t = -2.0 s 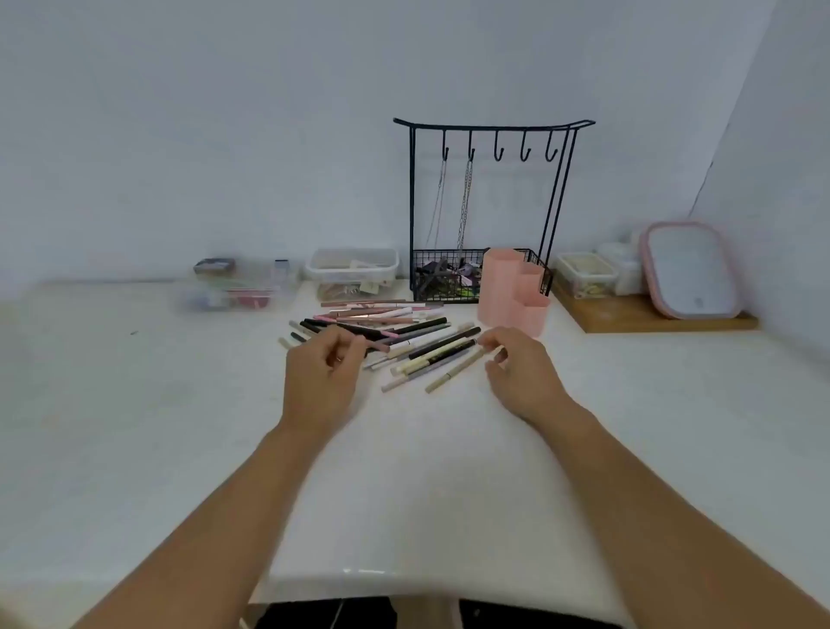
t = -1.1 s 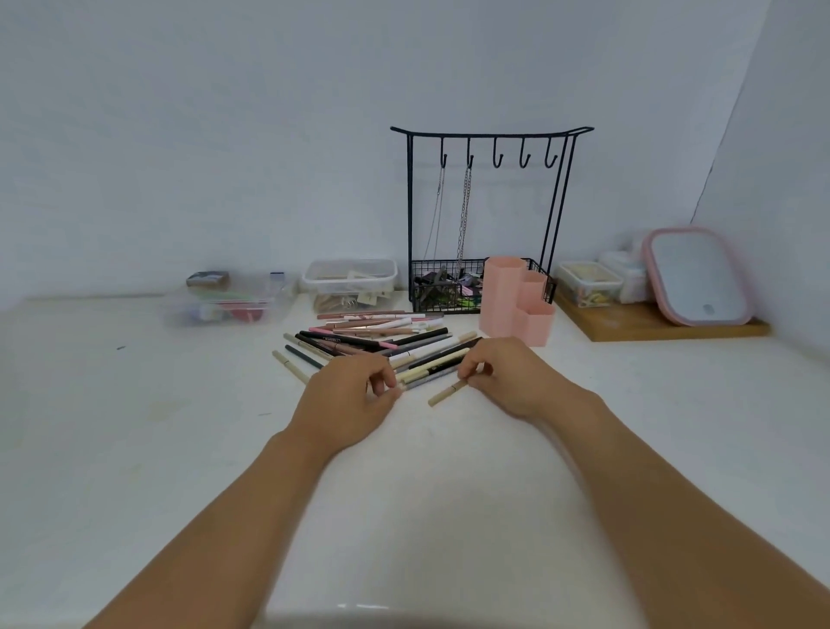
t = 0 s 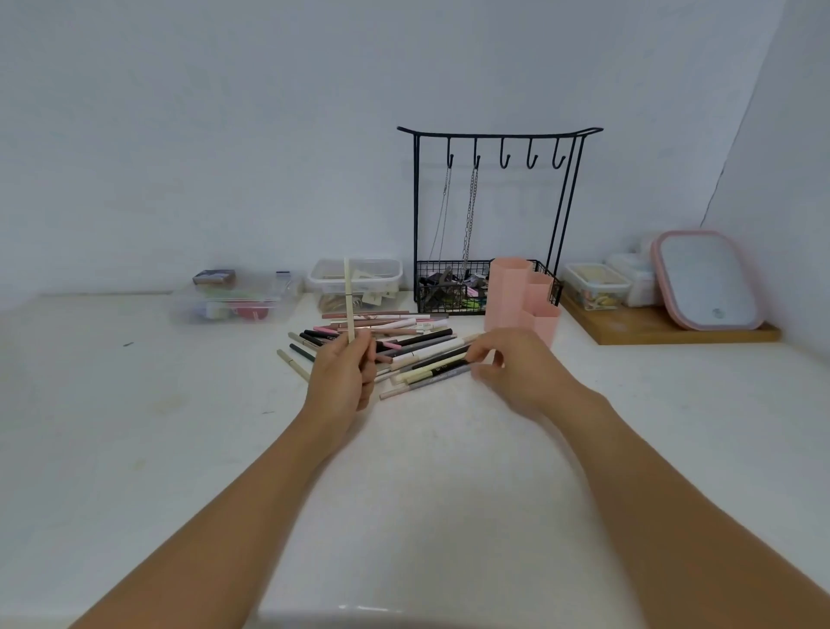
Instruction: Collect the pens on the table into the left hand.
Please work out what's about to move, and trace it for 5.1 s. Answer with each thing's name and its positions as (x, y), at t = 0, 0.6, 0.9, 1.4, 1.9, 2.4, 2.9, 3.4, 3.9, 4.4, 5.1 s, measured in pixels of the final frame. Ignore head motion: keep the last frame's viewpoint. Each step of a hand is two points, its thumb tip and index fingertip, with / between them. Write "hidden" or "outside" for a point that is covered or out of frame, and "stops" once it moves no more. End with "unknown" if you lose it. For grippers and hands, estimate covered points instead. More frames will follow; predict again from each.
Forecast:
bunch of beige, black and white pens: hidden hidden hidden (360, 309) (347, 306) (350, 306) (369, 317) (353, 317) (356, 315) (378, 320) (347, 312)
slim gold pen: (350, 309) (338, 302) (344, 297) (355, 291) hidden hidden hidden hidden hidden hidden hidden
gray pen with rose tip: (423, 383) (428, 357) (416, 272) (364, 306) hidden hidden hidden hidden hidden hidden hidden
black pen with cream cap: (442, 370) (442, 370) (442, 370) (442, 370) (443, 370) (426, 298) (371, 329) hidden hidden hidden hidden
cream pen: hidden hidden hidden hidden (417, 374) (417, 374) (427, 376) (435, 377) (435, 299) (384, 320) hidden
slim black pen: hidden hidden hidden hidden hidden hidden (437, 368) (437, 368) (437, 368) (437, 368) (454, 364)
left hand: (365, 330)/(376, 357) (359, 327)/(364, 356) (380, 323)/(384, 340) (379, 328)/(388, 354) (367, 322)/(379, 354) (368, 329)/(378, 351) (393, 335)/(404, 355) (381, 327)/(379, 350) (403, 333)/(377, 356) (406, 348)/(400, 359) (378, 333)/(385, 357)
right hand: (474, 368)/(470, 362) (476, 362)/(471, 368) (416, 331)/(410, 333) (393, 371)/(392, 372) (470, 364)/(462, 355) (435, 335)/(428, 332) (386, 380)/(384, 373) (476, 367)/(458, 359) (439, 343)/(435, 340) (391, 387)/(383, 378) (483, 358)/(470, 345)

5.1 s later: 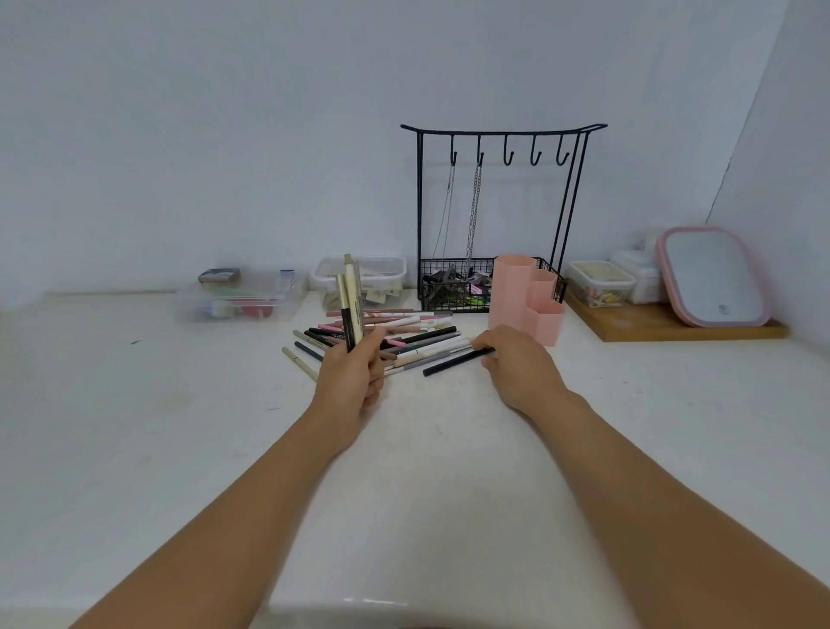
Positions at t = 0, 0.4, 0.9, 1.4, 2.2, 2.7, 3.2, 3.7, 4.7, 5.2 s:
bunch of beige, black and white pens: (351, 309) (357, 311) (395, 321) (355, 317) (361, 314) (355, 312) (388, 319) (365, 314) (363, 314) (385, 321)
slim black pen: (458, 361) (434, 319) (404, 310) hidden hidden hidden hidden hidden hidden hidden
silver pen: (428, 359) (428, 359) (428, 359) (428, 359) (432, 375) (439, 339) (398, 300) hidden hidden hidden
white pen with tan cap: hidden hidden hidden hidden (426, 364) (426, 364) (426, 364) (426, 364) (432, 322) (405, 310)
left hand: (382, 330)/(389, 354) (390, 327)/(390, 354) (419, 340)/(420, 364) (390, 337)/(401, 346) (389, 324)/(385, 352) (391, 319)/(379, 353) (423, 343)/(413, 361) (396, 330)/(395, 348) (409, 329)/(392, 353) (419, 347)/(412, 361)
right hand: (487, 355)/(474, 343) (457, 337)/(452, 335) (401, 344)/(395, 344) (448, 364)/(439, 333) (461, 367)/(455, 362) (461, 346)/(463, 360) (401, 357)/(397, 361) (444, 340)/(431, 329) (433, 328)/(430, 334) (420, 333)/(411, 328)

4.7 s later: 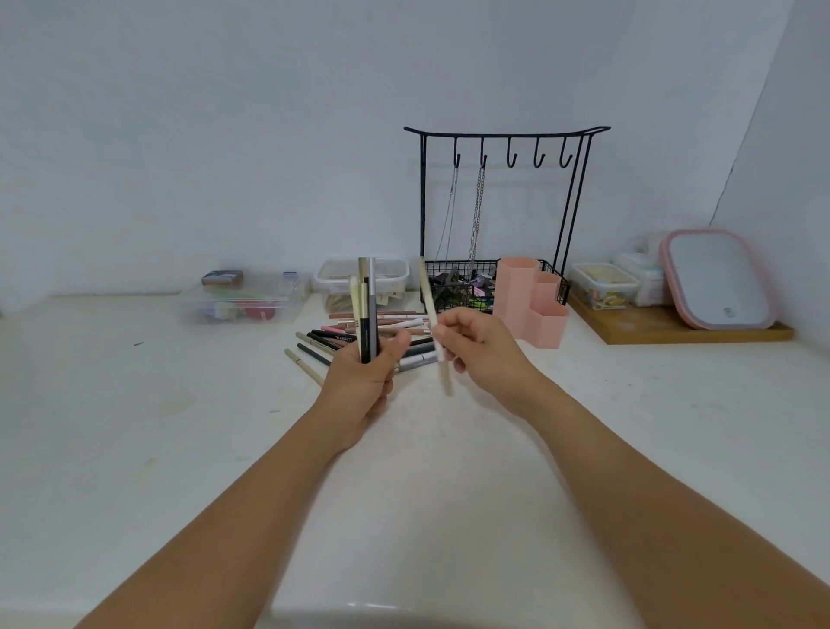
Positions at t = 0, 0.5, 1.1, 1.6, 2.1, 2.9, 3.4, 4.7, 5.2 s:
bunch of beige, black and white pens: (366, 316) (388, 323) (345, 306) (347, 310) (387, 319) (352, 309) (362, 313) (344, 309) (348, 310)
white pen with tan cap: (434, 324) (407, 312) (350, 288) hidden hidden hidden hidden hidden hidden
light gray pen: hidden hidden (428, 367) (439, 331) (398, 311) hidden hidden hidden hidden
white pen: (416, 362) (416, 362) (416, 362) (416, 362) (421, 361) (427, 360) (433, 332) (353, 314) hidden
left hand: (412, 331)/(394, 356) (421, 349)/(414, 363) (379, 318)/(383, 353) (389, 317)/(373, 352) (420, 345)/(411, 361) (385, 323)/(376, 359) (418, 341)/(398, 352) (377, 329)/(380, 349) (382, 325)/(386, 349)
right hand: (436, 330)/(433, 336) (423, 335)/(413, 330) (451, 363)/(442, 355) (464, 343)/(461, 352) (407, 364)/(395, 359) (455, 365)/(447, 345) (434, 334)/(434, 340) (454, 353)/(449, 335) (459, 345)/(454, 348)

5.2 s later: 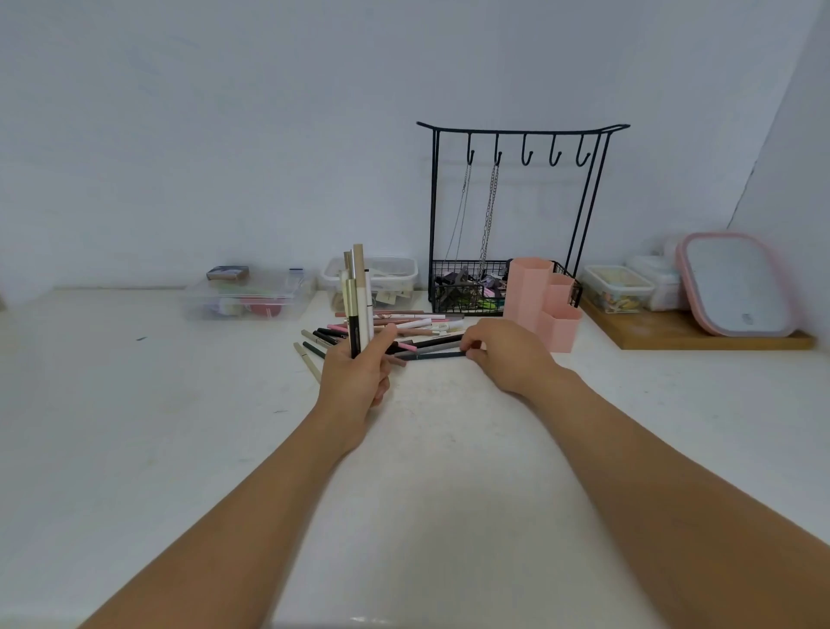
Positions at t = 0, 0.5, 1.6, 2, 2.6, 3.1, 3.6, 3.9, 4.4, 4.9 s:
dark blue-gray pen: (434, 355) (430, 289) (358, 297) hidden hidden hidden hidden hidden hidden hidden
gray pen: hidden (418, 359) (442, 363) (452, 308) (360, 318) (341, 323) (342, 327) hidden hidden hidden
black pen with white lettering: hidden hidden (454, 350) (454, 350) (454, 350) (441, 351) (442, 349) (443, 309) (399, 311) (361, 308)
right hand: (470, 347)/(464, 349) (433, 333)/(431, 328) (484, 360)/(478, 360) (476, 342)/(469, 334) (390, 371)/(387, 366) (463, 348)/(453, 339) (479, 350)/(474, 353) (467, 332)/(461, 332) (393, 358)/(393, 349) (406, 355)/(417, 319)

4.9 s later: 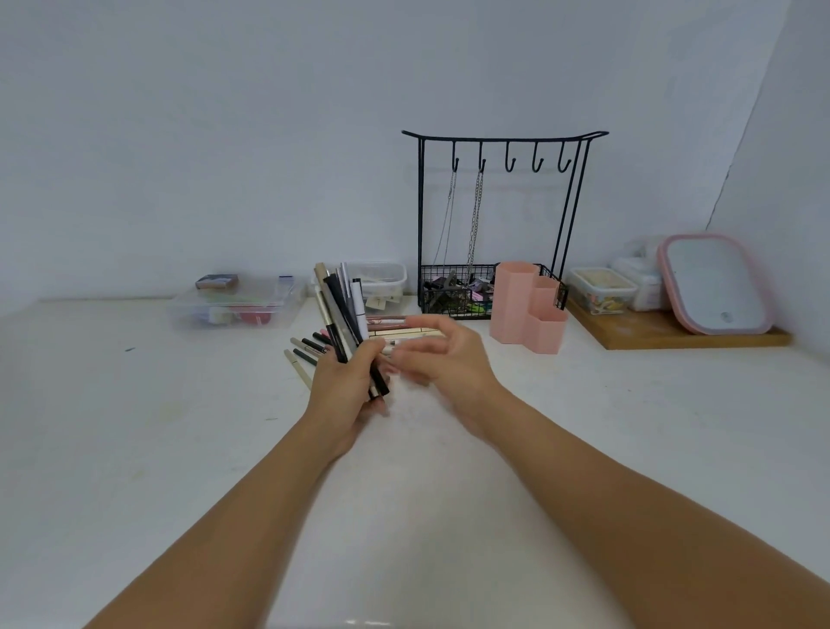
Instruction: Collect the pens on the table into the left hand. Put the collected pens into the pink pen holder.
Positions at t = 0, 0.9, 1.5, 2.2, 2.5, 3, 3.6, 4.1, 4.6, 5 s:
pink hexagonal pen holder: (527, 309) (527, 309) (527, 309) (527, 309) (527, 309) (510, 309) (522, 339) stops
bunch of beige, black and white pens: (345, 320) (342, 316) (348, 321) (428, 336) (459, 336) (517, 313) (614, 238) (558, 262) (555, 291) (557, 291)
white pen with gray cap: hidden (435, 330) (374, 340) hidden hidden hidden hidden hidden hidden hidden
left hand: (383, 341)/(387, 356) (384, 332)/(377, 362) (394, 343)/(395, 361) (438, 395)/(436, 386) (427, 379)/(408, 356) (423, 380)/(413, 365) (411, 376)/(412, 366) (408, 367)/(412, 365) (409, 367)/(412, 365) (380, 357)/(383, 345)
right hand: (395, 360)/(406, 324) (454, 337)/(456, 346) (380, 373)/(380, 378) (398, 334)/(394, 350) (430, 324)/(434, 343) (522, 340)/(527, 346) (580, 223)/(582, 239) (531, 251)/(530, 273) (531, 290)/(528, 293) (431, 361)/(430, 348)

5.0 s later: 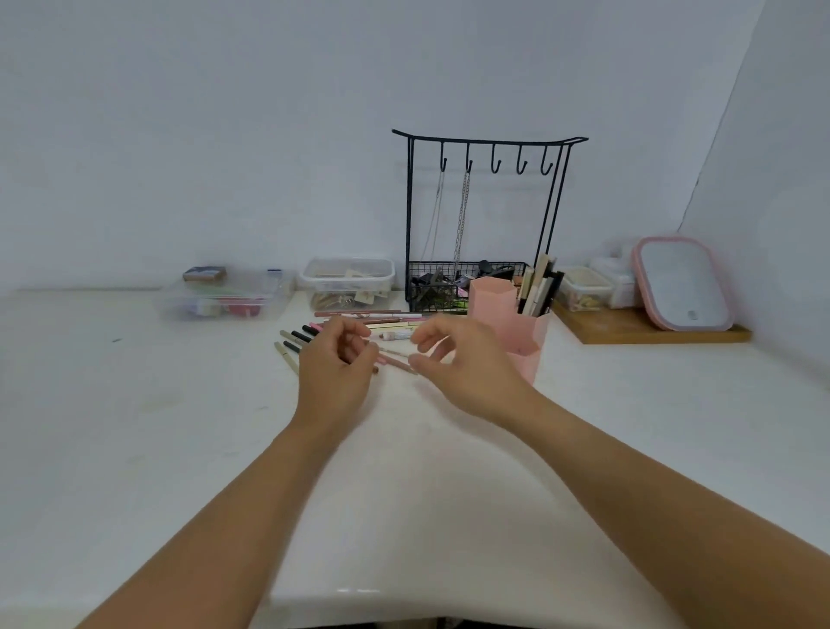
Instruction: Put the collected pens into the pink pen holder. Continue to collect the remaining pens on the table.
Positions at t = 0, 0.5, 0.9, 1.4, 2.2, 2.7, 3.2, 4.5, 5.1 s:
rose-pink pen: (396, 363) (382, 358) (378, 333) (332, 308) (294, 302) (345, 297) (273, 298) (289, 297) (251, 299)
white pen with dark gray cap: hidden (374, 347) (374, 347) (379, 342) (386, 334) (321, 310) (266, 305) hidden (245, 314)
pink and silver pen: hidden (358, 351) (358, 351) (358, 351) (358, 351) (364, 354) (368, 357) (283, 312) (246, 297)
left hand: (367, 349)/(370, 337) (323, 349)/(326, 344) (319, 323)/(320, 332) (346, 325)/(368, 348) (305, 319)/(329, 334) (350, 319)/(354, 353) (278, 305)/(305, 333) (295, 312)/(309, 342) (276, 310)/(279, 338)
right hand: (416, 352)/(415, 340) (402, 365)/(408, 364) (403, 347)/(404, 354) (356, 376)/(354, 375) (420, 347)/(413, 353) (347, 369)/(337, 367) (373, 363)/(379, 350) (337, 354)/(336, 356) (367, 356)/(366, 361)

